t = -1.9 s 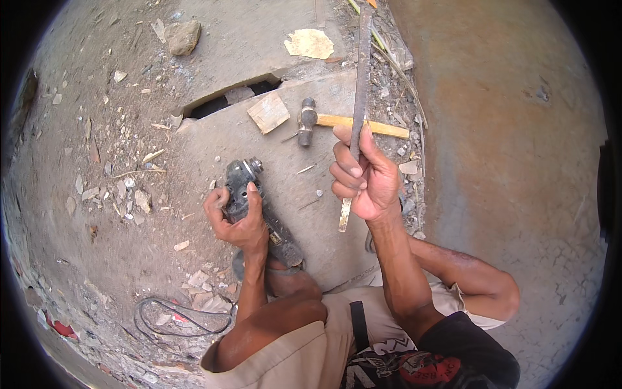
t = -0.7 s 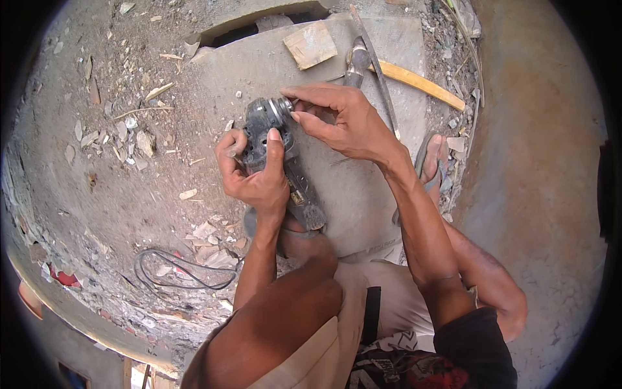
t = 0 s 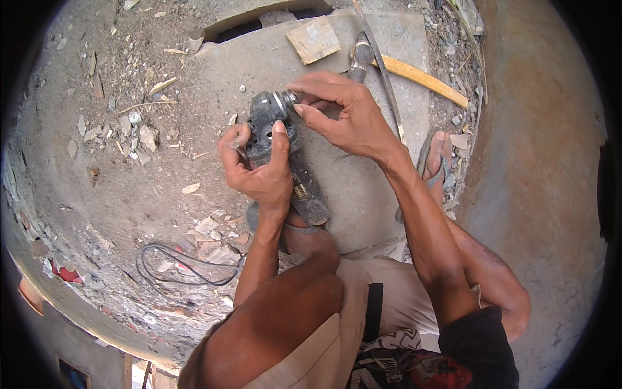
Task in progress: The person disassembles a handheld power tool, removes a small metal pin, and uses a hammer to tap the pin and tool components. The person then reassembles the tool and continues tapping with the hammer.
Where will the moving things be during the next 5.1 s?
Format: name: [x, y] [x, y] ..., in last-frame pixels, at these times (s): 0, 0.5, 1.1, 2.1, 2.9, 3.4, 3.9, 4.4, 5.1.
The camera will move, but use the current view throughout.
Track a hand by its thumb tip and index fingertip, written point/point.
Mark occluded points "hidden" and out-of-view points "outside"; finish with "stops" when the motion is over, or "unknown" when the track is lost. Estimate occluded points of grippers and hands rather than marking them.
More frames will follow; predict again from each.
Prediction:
dark gray angle grinder: [289, 159] [292, 158] [294, 159] [286, 161] [286, 159] [271, 175] [265, 181] [262, 182] [289, 163]
thin dark metal rod: [242, 153] [240, 143] hidden [238, 135] [241, 133] [223, 164] [220, 170] [217, 170] hidden
left hand: [277, 128]/[249, 128] [279, 124]/[244, 118] [296, 118]/[260, 112] [269, 124]/[255, 130] [269, 130]/[246, 133] [235, 149]/[231, 133] [221, 151]/[226, 138] [218, 157]/[224, 148] [304, 142]/[253, 123]
right hand: [302, 114]/[290, 87] [315, 125]/[313, 98] unknown

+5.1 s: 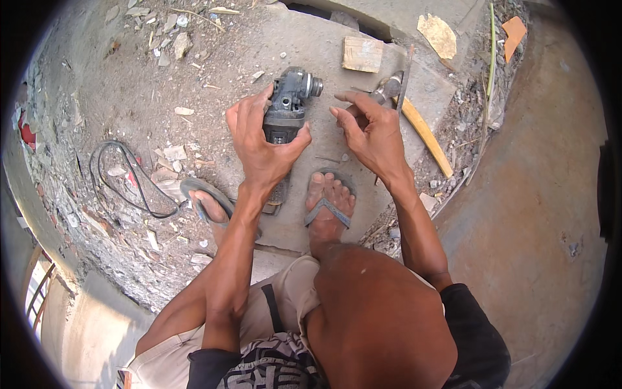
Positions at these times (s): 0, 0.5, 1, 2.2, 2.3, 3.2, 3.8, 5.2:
small metal nail pin: [328, 159] [324, 156] [350, 101] [321, 68] [322, 66] [324, 71] [328, 71] [319, 66]
left hand: [304, 128]/[276, 86] [303, 127]/[275, 87] [309, 122]/[275, 87] [301, 110]/[271, 84] [301, 109]/[272, 85] [302, 110]/[274, 84] [306, 110]/[276, 85] [297, 108]/[266, 86]
right hand: [336, 118]/[335, 107] [335, 171]/[334, 159] [341, 112]/[341, 105] [324, 76]/[324, 70] [324, 75]/[323, 70] [329, 80]/[326, 74] [330, 78]/[328, 74] [317, 75]/[316, 74]

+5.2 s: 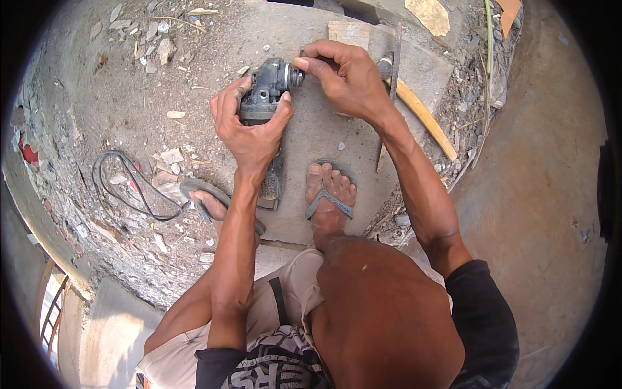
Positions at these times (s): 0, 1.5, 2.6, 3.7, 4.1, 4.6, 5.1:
small wooden block: [349, 34] [313, 60] [298, 72] [293, 72] [292, 74] [295, 72] [299, 74]
small metal nail pin: [301, 55] [329, 32] [317, 44] [311, 44] [315, 47] [310, 45] [311, 51]
left hand: [286, 100]/[252, 81] [270, 99]/[243, 81] [272, 99]/[243, 82] [266, 101]/[236, 85] [261, 98]/[235, 84] [272, 100]/[241, 84] [270, 104]/[239, 87]
right hand: [302, 65]/[301, 64] [327, 74]/[334, 50] [301, 94]/[310, 61] [295, 95]/[305, 66] [297, 97]/[306, 62] [301, 94]/[307, 60] [307, 97]/[310, 60]

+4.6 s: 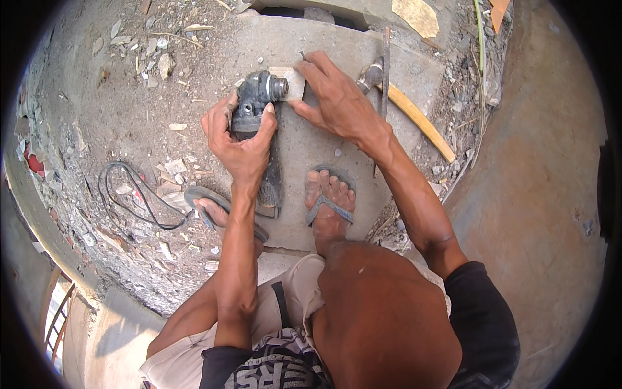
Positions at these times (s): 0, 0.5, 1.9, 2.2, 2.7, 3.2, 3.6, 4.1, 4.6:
small wooden block: [290, 83] [293, 84] [298, 88] [295, 87] [296, 85] [298, 83] stops
thin dark metal rod: [221, 122] [226, 123] hidden hidden [239, 98] [243, 92] [243, 93] [237, 94] hidden
left hand: [269, 111]/[238, 96] [267, 115]/[236, 99] [279, 124]/[246, 105] [277, 114]/[246, 103] [276, 120]/[236, 111] [280, 119]/[239, 107] [284, 114]/[242, 102] [281, 117]/[247, 106] [252, 78]/[230, 60]
right hand: [296, 104]/[300, 70] [302, 106]/[303, 70] [310, 116]/[307, 78] [308, 110]/[305, 69] [308, 101]/[304, 67] [307, 103]/[305, 66] [307, 98]/[305, 62] [306, 104]/[305, 62] [313, 82]/[308, 67]

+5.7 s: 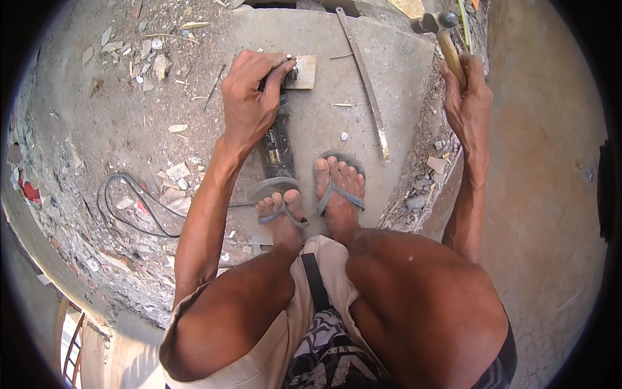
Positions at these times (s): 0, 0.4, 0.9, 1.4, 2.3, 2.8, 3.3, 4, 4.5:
ball-peen hammer with wooden handle: [451, 56] [401, 65] [344, 63] [340, 65] [363, 65] [352, 66] [341, 67] [339, 67] [357, 68]
left hand: [286, 65]/[288, 59] [288, 68]/[286, 61] [291, 75]/[294, 65] [293, 75]/[294, 68] [291, 72]/[291, 64] [292, 70]/[294, 62] [291, 74]/[296, 64] [297, 75]/[300, 66] [292, 69]/[293, 63]
right hand: [444, 71]/[451, 63] [395, 82]/[393, 61] [356, 89]/[348, 53] [351, 94]/[345, 53] [366, 93]/[371, 51] [358, 94]/[359, 63] [351, 95]/[347, 61] [357, 95]/[346, 59] [361, 96]/[364, 58]

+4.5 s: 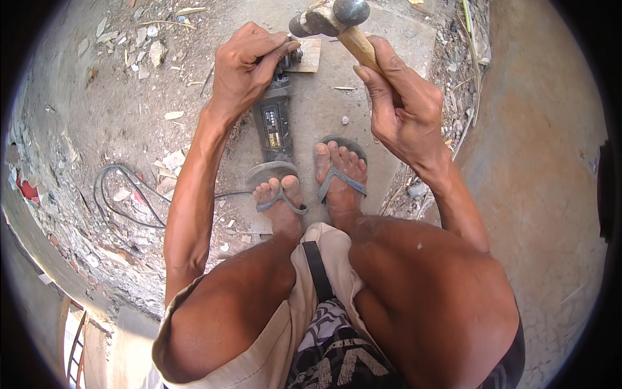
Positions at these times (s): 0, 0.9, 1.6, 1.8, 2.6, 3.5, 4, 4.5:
ball-peen hammer with wooden handle: [360, 47] [346, 34] [353, 31] [401, 17] [431, 15] [383, 21] [353, 24] [428, 28]
small metal nail pin: [290, 38] [300, 41] [301, 38] [300, 34] [305, 37] [298, 33] [302, 36] [306, 34]
left hand: [292, 50]/[294, 44] [296, 50]/[300, 41] [299, 50]/[303, 43] [297, 48]/[301, 41] [298, 49]/[304, 42] [301, 43]/[302, 39] [301, 46]/[305, 39] [306, 47]/[306, 43]
right hand: [364, 76]/[367, 37] [359, 58]/[355, 22] [368, 59]/[360, 26] [382, 31]/outside [398, 15]/outside [388, 44]/[390, 17] [369, 43]/[366, 19] [390, 15]/outside

